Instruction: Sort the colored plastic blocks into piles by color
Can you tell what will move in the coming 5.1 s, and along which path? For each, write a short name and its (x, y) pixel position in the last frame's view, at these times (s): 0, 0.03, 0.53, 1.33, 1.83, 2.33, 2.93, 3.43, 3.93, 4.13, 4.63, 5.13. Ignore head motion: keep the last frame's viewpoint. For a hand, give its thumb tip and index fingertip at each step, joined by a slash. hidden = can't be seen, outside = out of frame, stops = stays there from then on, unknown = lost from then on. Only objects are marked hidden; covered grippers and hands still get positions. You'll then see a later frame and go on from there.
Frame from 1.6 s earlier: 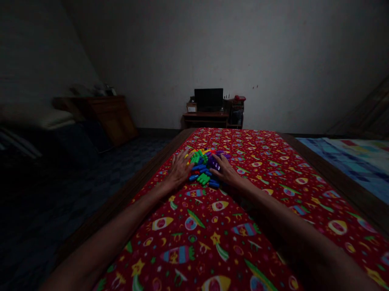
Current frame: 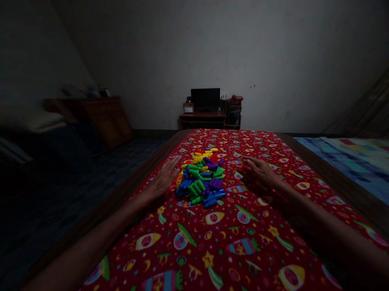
right hand: (246, 161)/(240, 160) (250, 163)/(244, 163) (257, 172)/(252, 173) (257, 171)/(252, 173) (257, 172)/(252, 172) (239, 161)/(234, 158) (237, 162)/(231, 164) (261, 165)/(257, 167) stops

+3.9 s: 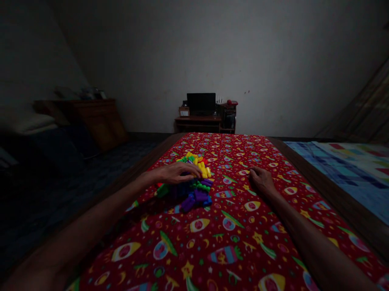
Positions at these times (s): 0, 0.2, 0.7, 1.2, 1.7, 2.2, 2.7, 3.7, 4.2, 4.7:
green three-prong block: hidden hidden hidden hidden hidden hidden hidden (247, 196) (248, 198) (256, 206)
purple three-prong block: hidden hidden hidden hidden hidden hidden hidden (238, 208) (236, 208) (231, 198)
left hand: (196, 179)/(200, 181) (174, 167)/(180, 165) (184, 164)/(191, 161) (210, 150)/(212, 156) (237, 155)/(239, 158) (252, 172)/(258, 171) (190, 221)/(191, 180) (201, 161)/(202, 156) (219, 153)/(221, 152) (239, 179)/(244, 171)
right hand: (251, 171)/(246, 172) (251, 171)/(246, 173) (251, 170)/(246, 172) (251, 169)/(246, 171) (266, 164)/(260, 164) (271, 162)/(269, 163) (269, 163)/(268, 164) (256, 158)/(250, 165) (254, 161)/(251, 168) unknown

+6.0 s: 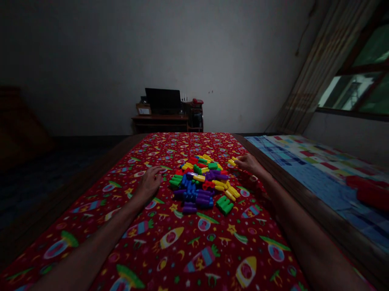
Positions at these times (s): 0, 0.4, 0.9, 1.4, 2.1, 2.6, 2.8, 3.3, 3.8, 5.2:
yellow block: (233, 162) (247, 157) (249, 160) (249, 160) (249, 160) (249, 160) (249, 160) (249, 160) hidden hidden
yellow block: hidden hidden hidden (225, 164) (242, 160) (241, 163) hidden hidden hidden hidden
yellow block: (219, 186) (219, 186) (219, 186) (219, 186) (219, 186) (217, 183) (231, 166) hidden hidden hidden
yellow block: (232, 193) (232, 193) (232, 193) (232, 193) (232, 193) (232, 193) (232, 193) (232, 193) (232, 193) (242, 161)
right hand: (232, 161)/(240, 168) (242, 157)/(242, 164) (217, 170)/(214, 167) (222, 168)/(217, 163) (240, 158)/(242, 158) (222, 184)/(221, 180) (233, 170)/(232, 167) (222, 169)/(229, 176) (233, 163)/(233, 165) (241, 156)/(239, 154)

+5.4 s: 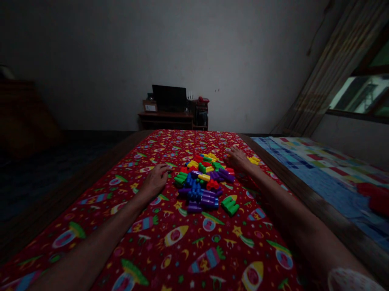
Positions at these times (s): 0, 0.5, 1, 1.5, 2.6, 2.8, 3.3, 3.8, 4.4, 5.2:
yellow block: (209, 169) (209, 169) (209, 169) (209, 169) (209, 169) (209, 169) (209, 169) (209, 167) (253, 154) hidden
right hand: (229, 158)/(227, 153) (243, 152)/(245, 156) (242, 161)/(241, 155) (216, 154)/(211, 148) (261, 157)/(260, 157) (258, 160)/(259, 159) (233, 151)/(229, 154) (209, 170)/(208, 169) (250, 155)/(251, 155) (212, 164)/(206, 157)

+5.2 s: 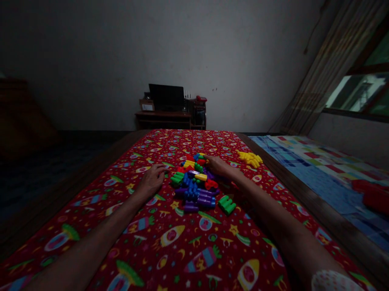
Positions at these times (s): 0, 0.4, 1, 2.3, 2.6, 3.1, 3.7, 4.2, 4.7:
yellow block: (189, 163) (189, 163) (189, 163) (189, 163) (189, 163) (189, 163) (180, 164) (236, 150) hidden
yellow block: (205, 157) (228, 149) (241, 155) hidden hidden hidden hidden hidden hidden
yellow block: (203, 155) (203, 155) (203, 155) (213, 156) (232, 146) (235, 154) (235, 154) hidden hidden
right hand: (209, 163)/(203, 156) (231, 150)/(228, 146) (243, 147)/(241, 148) (214, 153)/(209, 151) (230, 145)/(228, 143) (206, 153)/(203, 156) (186, 166)/(184, 165) (241, 150)/(240, 154) (237, 154)/(236, 155)

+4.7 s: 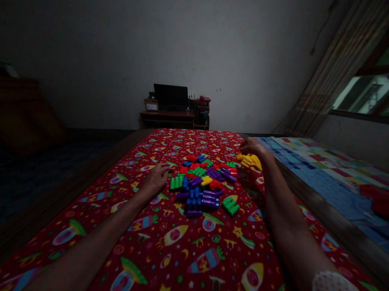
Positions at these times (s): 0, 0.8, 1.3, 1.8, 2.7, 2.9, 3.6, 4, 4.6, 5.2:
red block: (232, 171) (223, 157) hidden hidden (222, 157) (222, 157) (222, 157) hidden hidden hidden
red block: hidden hidden (225, 176) (225, 176) (224, 170) (229, 157) (228, 161) hidden hidden hidden
right hand: (241, 155)/(240, 156) (230, 157)/(229, 159) (214, 167)/(214, 171) (205, 165)/(208, 167) (224, 175)/(222, 175) (227, 160)/(226, 157) (187, 177)/(187, 178) (195, 162)/(202, 169) (208, 176)/(206, 175) (210, 168)/(210, 169)

